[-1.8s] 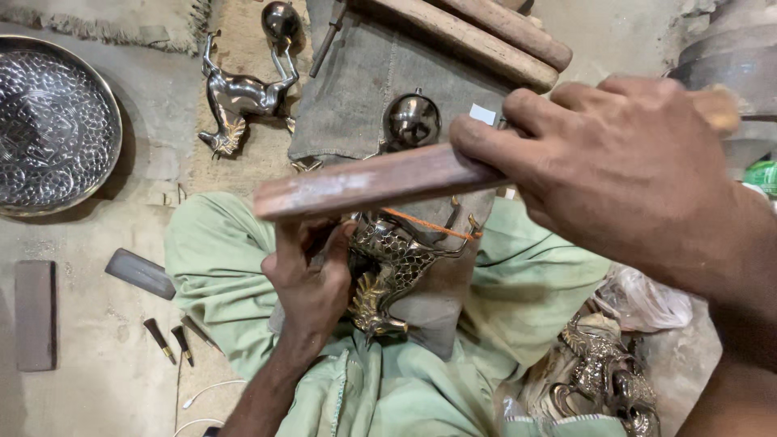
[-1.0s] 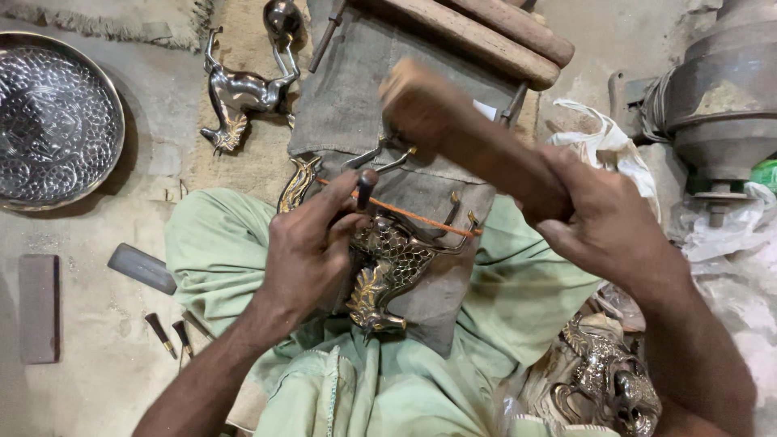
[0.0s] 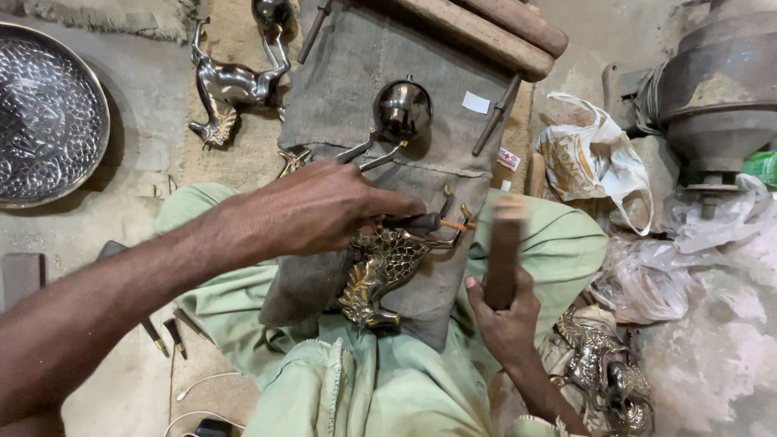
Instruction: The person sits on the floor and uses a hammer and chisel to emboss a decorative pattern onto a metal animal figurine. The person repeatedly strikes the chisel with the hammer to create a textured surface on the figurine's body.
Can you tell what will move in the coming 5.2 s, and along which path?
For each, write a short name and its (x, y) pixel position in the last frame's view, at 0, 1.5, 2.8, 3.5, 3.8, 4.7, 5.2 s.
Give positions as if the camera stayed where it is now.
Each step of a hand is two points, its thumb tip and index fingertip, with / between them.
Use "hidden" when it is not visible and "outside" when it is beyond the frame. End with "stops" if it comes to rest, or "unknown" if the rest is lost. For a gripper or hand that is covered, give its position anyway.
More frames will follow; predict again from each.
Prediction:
wooden mallet stick: (503, 255) (383, 97) (471, 160) (471, 252) (503, 275) (480, 239) (499, 182)
dark metal chisel: (410, 223) (310, 193) (376, 170) (413, 217) (413, 226) (413, 208) (392, 174)
left hand: (375, 220)/(427, 203) (338, 207)/(293, 173) (357, 202)/(374, 153) (377, 218)/(425, 206) (382, 224)/(420, 224) (376, 212)/(430, 194) (361, 200)/(402, 156)
right hand: (468, 283)/(499, 262) (493, 129)/(466, 56) (519, 215)/(520, 170) (466, 292)/(492, 271) (465, 298)/(488, 283) (476, 276)/(497, 261) (501, 247)/(515, 208)

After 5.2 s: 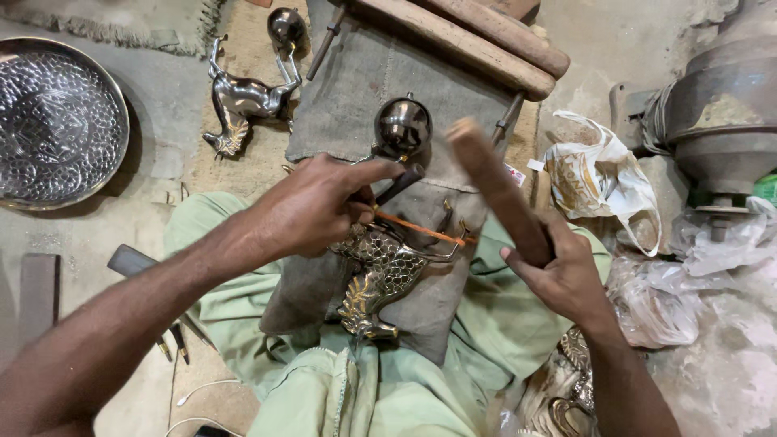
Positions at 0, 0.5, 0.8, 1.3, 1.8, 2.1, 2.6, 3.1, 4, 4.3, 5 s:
wooden mallet stick: (504, 197) (465, 147) (400, 57) (419, 69) (483, 84) (467, 131) (524, 179) (474, 242) (474, 228) (520, 189) (524, 146)
dark metal chisel: (396, 187) (325, 168) (320, 179) (336, 165) (363, 166) (366, 163) (388, 176) (409, 204) (405, 195) (395, 181) (390, 172)
left hand: (365, 211)/(405, 169) (348, 200)/(315, 142) (342, 205)/(300, 159) (351, 200)/(325, 139) (359, 199)/(358, 137) (359, 200)/(364, 138) (366, 207)/(391, 154) (372, 215)/(420, 186) (365, 207)/(416, 180) (359, 200)/(404, 163) (362, 198)/(394, 151)
right hand: (504, 262)/(519, 223) (510, 195)/(508, 138) (498, 129)/(468, 66) (533, 118)/(504, 64) (520, 167)/(527, 114) (521, 192)/(523, 148) (490, 249)/(511, 210) (469, 295)/(498, 269) (482, 283)/(503, 252) (499, 260)/(517, 229) (505, 237)/(522, 202)

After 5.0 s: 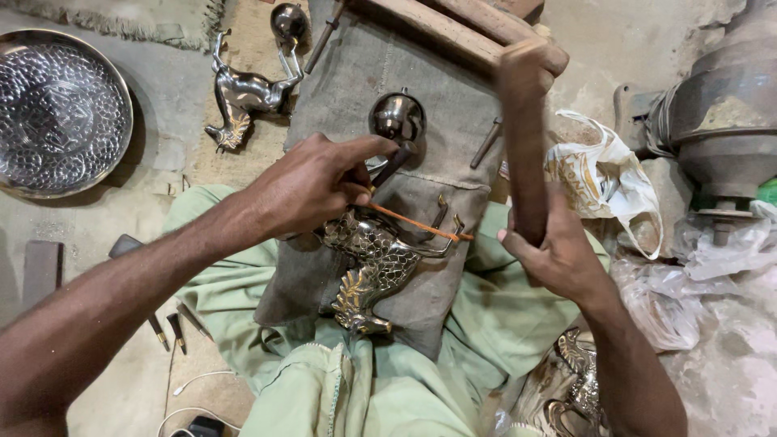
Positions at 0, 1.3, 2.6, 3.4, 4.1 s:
wooden mallet stick: (524, 146) (529, 177) (402, 123) (360, 82) (497, 109)
dark metal chisel: (388, 169) (387, 208) (328, 194) (340, 199) (357, 189)
left hand: (360, 194)/(393, 147) (364, 223)/(403, 196) (350, 216)/(330, 188) (345, 225)/(332, 181) (350, 217)/(348, 167)
right hand: (503, 237)/(521, 202) (560, 204)/(579, 163) (519, 123)/(480, 71) (505, 111)/(464, 54) (560, 154)/(547, 108)

